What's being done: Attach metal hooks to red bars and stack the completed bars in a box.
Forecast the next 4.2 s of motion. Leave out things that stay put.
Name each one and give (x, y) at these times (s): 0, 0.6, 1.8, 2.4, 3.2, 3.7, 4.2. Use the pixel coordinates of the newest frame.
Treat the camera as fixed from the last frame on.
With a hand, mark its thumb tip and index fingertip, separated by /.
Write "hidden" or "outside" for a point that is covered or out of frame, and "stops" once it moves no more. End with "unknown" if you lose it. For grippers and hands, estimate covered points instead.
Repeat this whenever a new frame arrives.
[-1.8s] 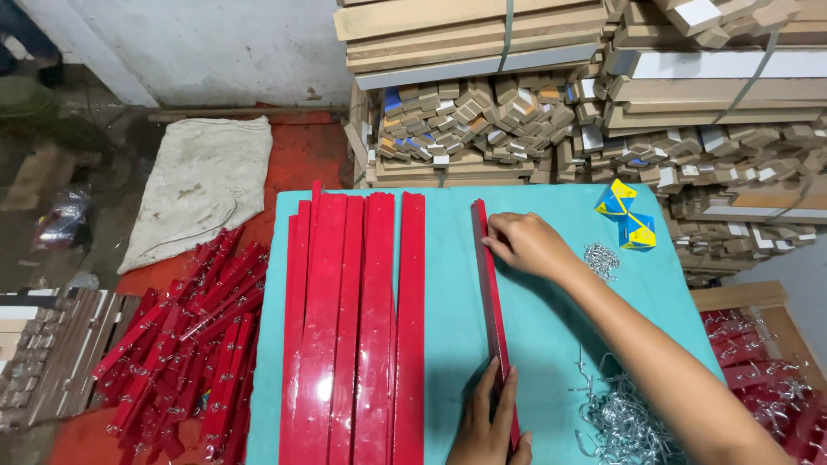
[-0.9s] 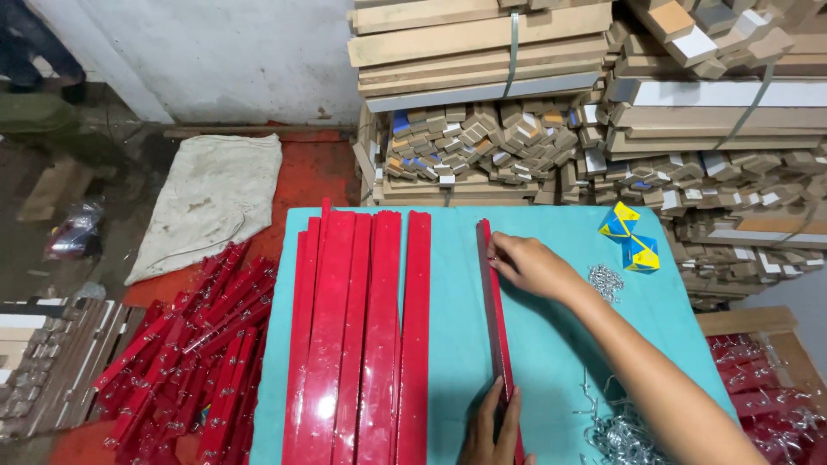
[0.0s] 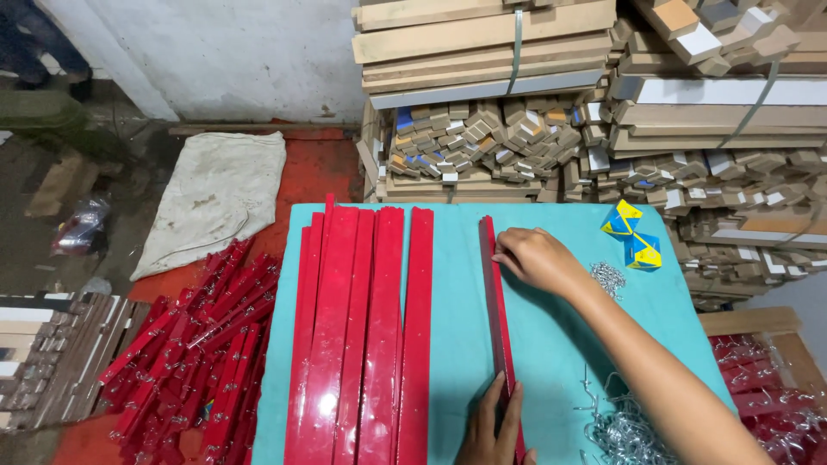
red bar: (501, 338) (501, 338) (500, 340) (501, 329) (503, 329) stops
left hand: (542, 443)/(521, 386) (536, 454)/(520, 386) (534, 452)/(519, 389) (532, 445)/(518, 378) outside/(515, 390) (539, 451)/(516, 381) outside/(511, 389)
right hand: (493, 257)/(507, 256) (496, 259)/(501, 256) (492, 257)/(508, 254) (549, 265)/(560, 271) (594, 296)/(599, 293) (592, 295)/(596, 294) (550, 391)/(543, 386)

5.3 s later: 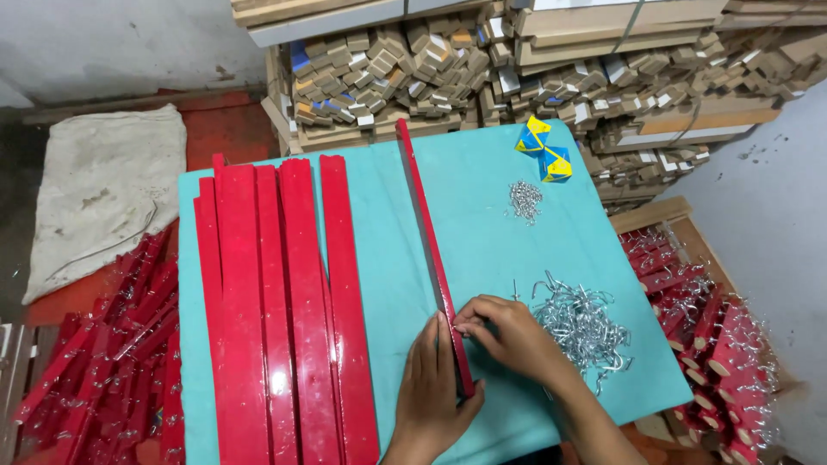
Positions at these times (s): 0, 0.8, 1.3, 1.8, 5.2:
left hand: (483, 379)/(444, 319) (483, 382)/(450, 321) (478, 363)/(445, 317) (452, 335)/(445, 311) (454, 329)/(442, 319)

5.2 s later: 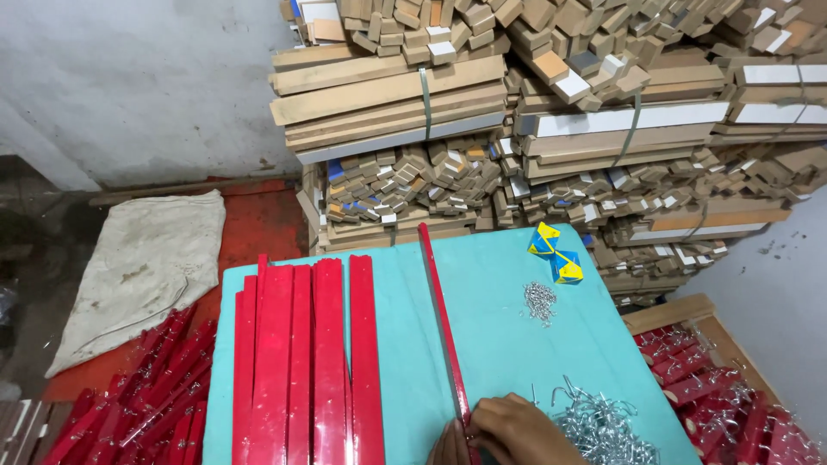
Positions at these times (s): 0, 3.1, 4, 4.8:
left hand: (469, 437)/(457, 424) (469, 428)/(458, 416) outside/(462, 427) outside/(450, 422)
right hand: (475, 439)/(474, 440) (454, 424)/(469, 431) (533, 391)/(556, 419) (520, 398)/(524, 403)

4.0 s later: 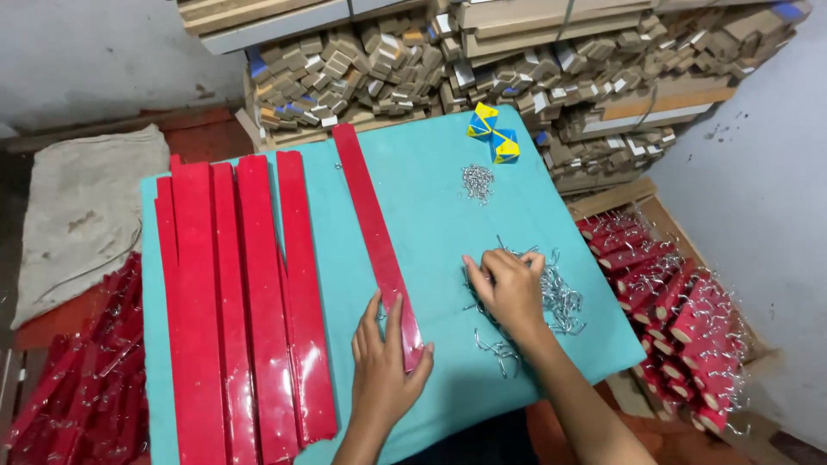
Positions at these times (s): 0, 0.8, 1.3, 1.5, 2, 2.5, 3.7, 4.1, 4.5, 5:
metal screw hook: hidden (452, 264) (437, 281) (430, 308) (424, 335) (429, 333) (433, 339) (427, 334) (424, 334) (419, 341)
left hand: (429, 344)/(399, 297) (420, 344)/(389, 294) (430, 354)/(383, 299) (435, 360)/(379, 301) (437, 361)/(380, 302) (438, 359)/(381, 300) (412, 340)/(390, 297) (407, 347)/(392, 297) (409, 356)/(392, 299) (403, 349)/(391, 299)
right hand: (467, 259)/(488, 281) (450, 262)/(455, 267) (439, 284)/(448, 276) (435, 309)/(422, 299) (426, 339)/(428, 338) (426, 339)/(430, 340) (428, 346)/(430, 345) (428, 337)/(424, 339) (422, 341)/(421, 344) (436, 350)/(424, 355)

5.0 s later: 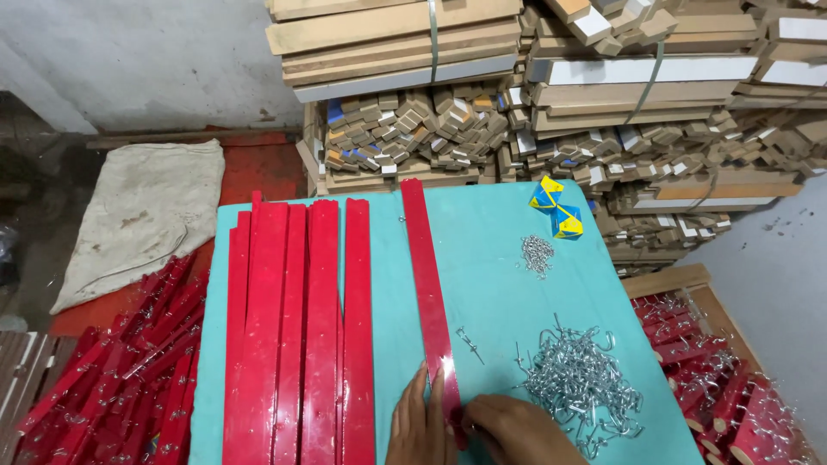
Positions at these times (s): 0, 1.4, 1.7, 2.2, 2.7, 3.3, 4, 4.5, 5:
metal screw hook: (465, 424) (469, 396) (469, 399) (469, 402) (468, 406) (469, 409) (454, 419) (458, 438) (461, 436)
metal screw hook: (469, 344) (469, 344) (469, 337) (491, 309) (489, 314) (489, 314) (489, 314) (492, 313) (477, 405)
left hand: (442, 424)/(438, 370) (485, 445)/(438, 374) (474, 439)/(441, 374) (453, 438)/(433, 380) (468, 426)/(431, 359) (468, 424)/(435, 363) (472, 426)/(436, 363) outside/(435, 384) (447, 422)/(462, 398)
right hand: (482, 438)/(469, 441) (476, 407)/(475, 409) (484, 344)/(480, 345) (500, 328)/(501, 328) (472, 406)/(466, 407) (466, 414)/(464, 413) (462, 422)/(455, 395) (489, 325)/(506, 324) (491, 396)/(472, 397)

